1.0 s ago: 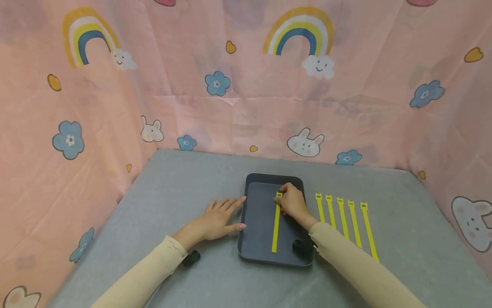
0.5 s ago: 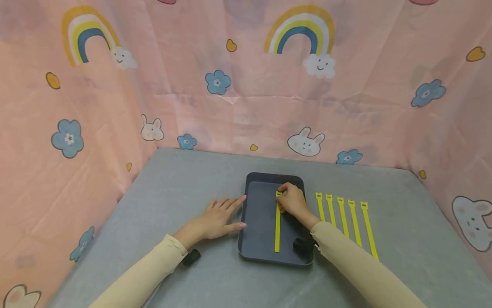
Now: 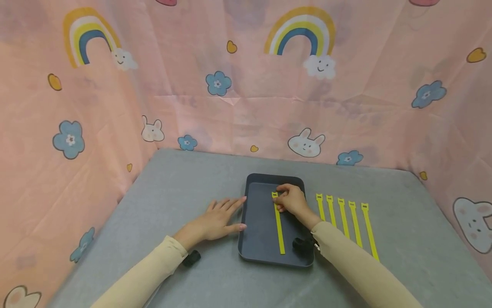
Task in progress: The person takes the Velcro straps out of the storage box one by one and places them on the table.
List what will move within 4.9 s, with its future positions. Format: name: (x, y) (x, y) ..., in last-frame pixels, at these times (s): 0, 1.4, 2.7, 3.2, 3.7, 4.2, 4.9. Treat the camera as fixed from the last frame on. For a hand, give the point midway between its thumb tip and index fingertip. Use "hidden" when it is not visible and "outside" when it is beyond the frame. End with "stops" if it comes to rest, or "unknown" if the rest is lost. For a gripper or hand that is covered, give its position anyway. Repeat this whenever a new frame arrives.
yellow Velcro strap: (278, 223) (275, 223) (272, 222) (273, 217) (279, 212) (291, 194) (324, 186)
right hand: (282, 195) (281, 195) (280, 195) (281, 187) (286, 180) (299, 167) (335, 152)

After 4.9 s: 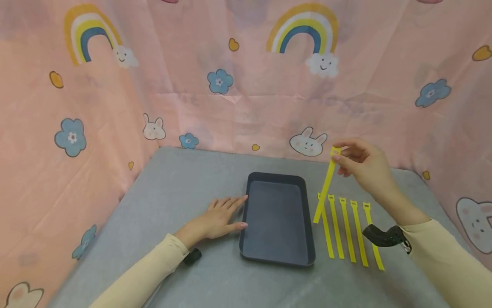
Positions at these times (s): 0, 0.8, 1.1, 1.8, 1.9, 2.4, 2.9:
yellow Velcro strap: (327, 185) (376, 206) (390, 214) (399, 239) (399, 240) (390, 241) (388, 241)
right hand: (338, 152) (384, 172) (396, 181) (400, 201) (399, 202) (388, 205) (382, 206)

